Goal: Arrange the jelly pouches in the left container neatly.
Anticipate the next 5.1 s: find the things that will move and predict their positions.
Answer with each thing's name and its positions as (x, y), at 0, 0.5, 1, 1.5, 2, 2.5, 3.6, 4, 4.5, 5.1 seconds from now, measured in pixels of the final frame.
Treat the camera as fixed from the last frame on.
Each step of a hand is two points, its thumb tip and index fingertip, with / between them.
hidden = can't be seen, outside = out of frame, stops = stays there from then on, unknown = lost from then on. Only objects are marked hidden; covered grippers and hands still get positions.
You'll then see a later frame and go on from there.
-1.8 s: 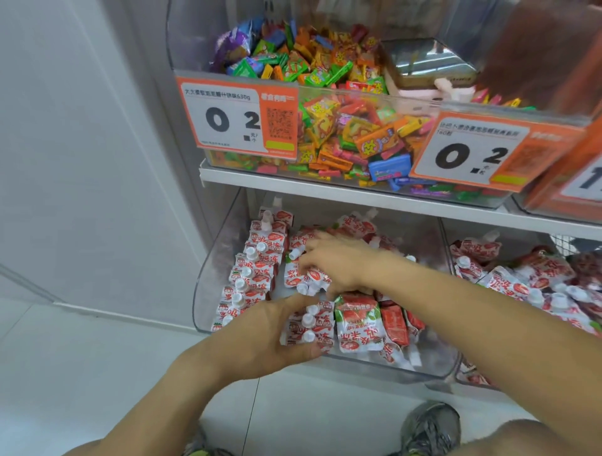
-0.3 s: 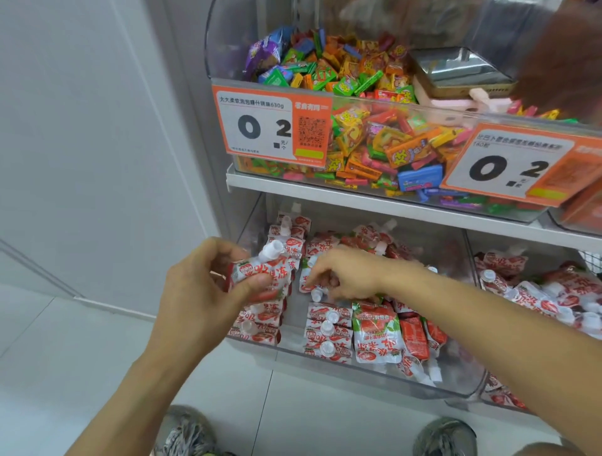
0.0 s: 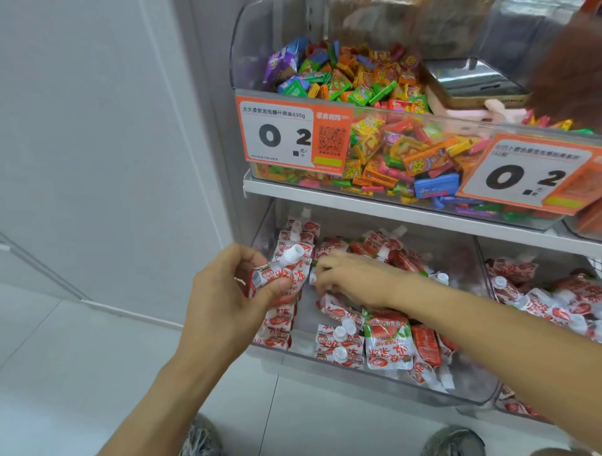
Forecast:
red and white jelly pouch: (277, 278) (295, 283) (296, 281) (303, 281) (320, 269) (350, 249) (336, 271) (338, 278) (341, 285) (345, 287)
red and white jelly pouch: (339, 308) (334, 308) (341, 304) (346, 310) (352, 302) stops
left hand: (290, 284)/(266, 271) (310, 288)/(285, 272) (313, 287)/(288, 270) (322, 286)/(295, 269) (328, 272)/(313, 252) (338, 271)/(331, 245) (343, 283)/(342, 277) (339, 293)/(328, 296) (338, 291)/(322, 267) (339, 292)/(339, 265)
right hand: (335, 285)/(321, 293) (324, 290)/(326, 282) (309, 305)/(312, 303) (309, 300)/(318, 304) (347, 269)/(334, 267) (353, 255)/(354, 237) (330, 274)/(329, 264) (338, 282)/(332, 267) (353, 283)/(345, 294) (357, 239)/(354, 229)

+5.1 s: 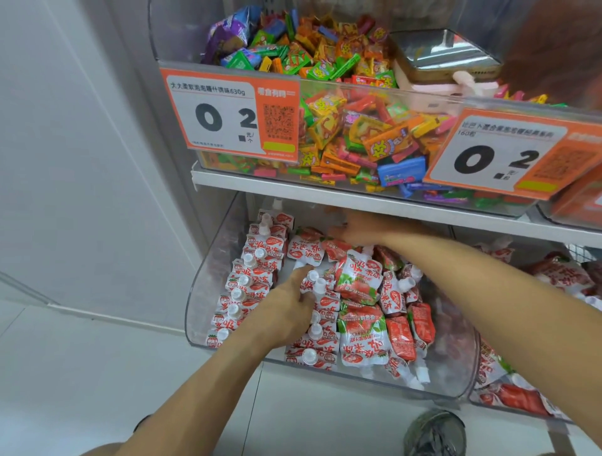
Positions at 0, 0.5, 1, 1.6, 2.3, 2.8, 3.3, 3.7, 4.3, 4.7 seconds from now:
red and white jelly pouch: (354, 231) (352, 232) (315, 249) (313, 266) stops
red and white jelly pouch: (306, 247) (306, 247) (306, 247) (300, 245) (312, 234) (308, 240) (299, 249) (306, 249) stops
left hand: (311, 288)/(312, 259) (310, 290)/(311, 259) (312, 292)/(311, 261) (318, 291)/(309, 245) (317, 290)/(308, 252) (319, 288)/(298, 251) (323, 284)/(300, 248) (326, 283)/(299, 243) (325, 282)/(300, 256) (335, 290)/(294, 249)
right hand: (331, 230)/(328, 219) (342, 248)/(352, 220) (314, 257)/(310, 243) (319, 245)/(310, 233) (322, 237)/(320, 225) (316, 247)/(315, 230) (306, 259)/(296, 230) (311, 260)/(299, 237) (318, 266)/(310, 244) (321, 271)/(306, 241)

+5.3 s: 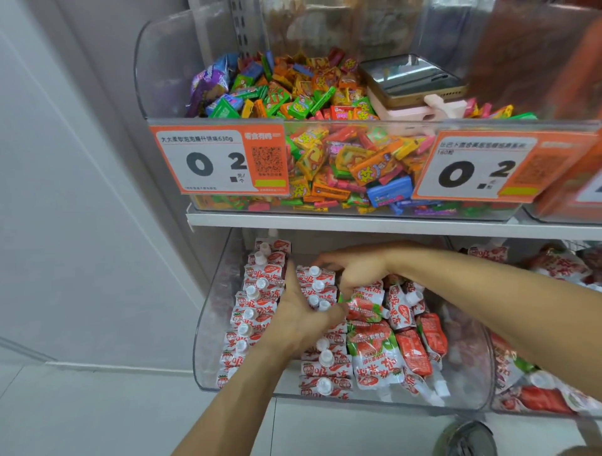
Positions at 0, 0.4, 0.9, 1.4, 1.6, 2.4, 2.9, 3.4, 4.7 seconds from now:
red and white jelly pouch: hidden (350, 258) (358, 242) (312, 260) (309, 260) (316, 265) stops
red and white jelly pouch: hidden hidden (350, 273) (350, 273) (350, 273) (348, 267) (314, 244) stops
left hand: (349, 302)/(295, 256) (345, 298)/(304, 255) (343, 295)/(317, 263) (341, 297)/(296, 257) (344, 299)/(292, 255) (344, 297)/(298, 251) (345, 305)/(299, 255) (343, 316)/(299, 256) (399, 366)/(396, 318)
right hand: (337, 285)/(315, 270) (370, 323)/(353, 264) (346, 257)/(354, 246) (311, 260)/(316, 255) (314, 260)/(315, 264) (359, 269)/(336, 262) (315, 237)/(311, 231) (322, 245)/(319, 247) (423, 383)/(416, 328)

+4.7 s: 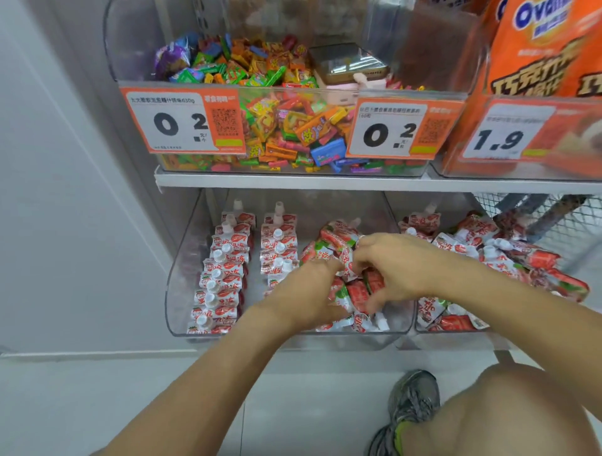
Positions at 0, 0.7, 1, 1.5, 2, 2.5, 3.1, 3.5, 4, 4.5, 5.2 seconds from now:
red and white jelly pouch: (320, 257) (297, 243) (293, 264) (291, 250) (307, 255) (310, 258) (313, 260) (320, 262) (325, 262) (298, 245) (287, 249)
red and white jelly pouch: (358, 295) (357, 299) (356, 298) (361, 284) (365, 299) (351, 295) (352, 307) (359, 315) (358, 314) (363, 312) (363, 312)
red and white jelly pouch: (349, 263) (349, 263) hidden hidden hidden hidden hidden hidden hidden (338, 266) (348, 248)
red and white jelly pouch: (340, 233) (340, 233) (340, 233) (340, 233) (340, 233) (340, 233) (340, 233) (340, 233) (340, 233) (340, 233) (346, 219)
left hand: (347, 306)/(345, 270) (305, 249)/(278, 244) (296, 262)/(281, 252) (297, 254)/(270, 238) (312, 260)/(290, 241) (316, 261)/(295, 243) (319, 264)/(301, 243) (327, 266)/(310, 244) (329, 268)/(314, 246) (306, 248)/(288, 229) (296, 252)/(276, 232)
right hand: (365, 316)/(361, 276) (346, 320)/(351, 271) (353, 316)/(339, 280) (369, 286)/(337, 265) (376, 325)/(334, 282) (354, 291)/(377, 288) (366, 316)/(339, 294) (336, 315)/(358, 298) (350, 311)/(342, 302) (342, 298)/(323, 256) (344, 227)/(342, 213)

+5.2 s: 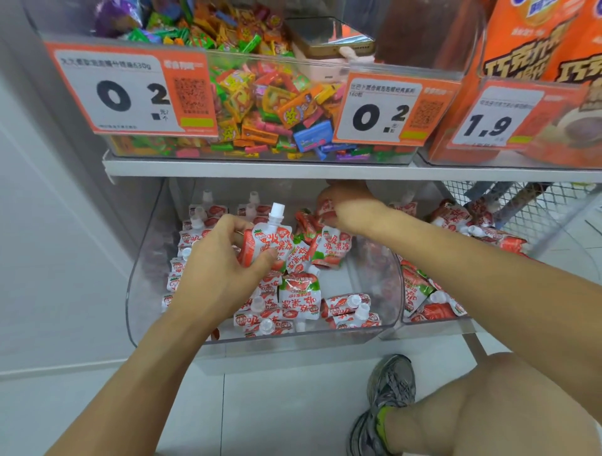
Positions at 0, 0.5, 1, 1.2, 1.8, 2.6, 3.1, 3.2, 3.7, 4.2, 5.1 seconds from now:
red and white jelly pouch: (267, 245) (266, 246) (264, 246) (261, 245) (279, 252) (301, 259) (333, 246) (334, 248) (337, 267) (338, 270) (341, 273)
red and white jelly pouch: (300, 296) (298, 297) (304, 293) (318, 265) (339, 289) (342, 291) stops
left hand: (277, 248)/(255, 227) (277, 250)/(253, 230) (275, 250)/(252, 231) (274, 249)/(247, 232) (290, 257)/(267, 241) (310, 266)/(290, 247) (327, 255)/(325, 233) (333, 252)/(326, 224) (364, 288)/(345, 273) (361, 283)/(336, 276) (364, 270)/(319, 244)
right hand: (324, 219)/(322, 204) (302, 312)/(306, 280) (313, 295)/(308, 269) (326, 270)/(301, 243) (320, 296)/(326, 283) (344, 286)/(350, 288) (331, 264)/(332, 229) (335, 247)/(334, 236) (342, 259)/(333, 257) (334, 270)/(321, 270) (340, 240)/(323, 224)

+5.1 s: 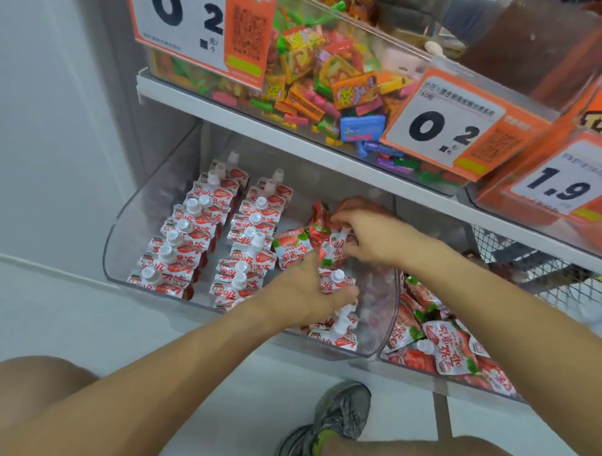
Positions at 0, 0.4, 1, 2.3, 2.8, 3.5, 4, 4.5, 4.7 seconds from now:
red and white jelly pouch: (337, 246) (336, 262) (337, 268) stops
red and white jelly pouch: (355, 213) (355, 213) hidden (350, 247) (354, 240) (349, 234) (342, 216) (334, 249) (334, 249)
red and white jelly pouch: (293, 247) (293, 247) (293, 247) (286, 231) (269, 239) (273, 252) stops
left hand: (359, 289)/(324, 245) (358, 293)/(327, 256) (353, 293)/(319, 272) (300, 220)/(281, 241) (284, 224)/(266, 239) (286, 237)/(281, 249) (286, 239)/(281, 246) (286, 236)/(275, 240) (289, 235)/(273, 234)
right hand: (347, 249)/(336, 228) (343, 254)/(345, 250) (314, 236)/(327, 242) (345, 211)/(339, 217) (363, 257)/(353, 225) (364, 233)/(359, 227) (353, 209)/(332, 192) (341, 242)/(334, 241) (328, 249)/(330, 248)

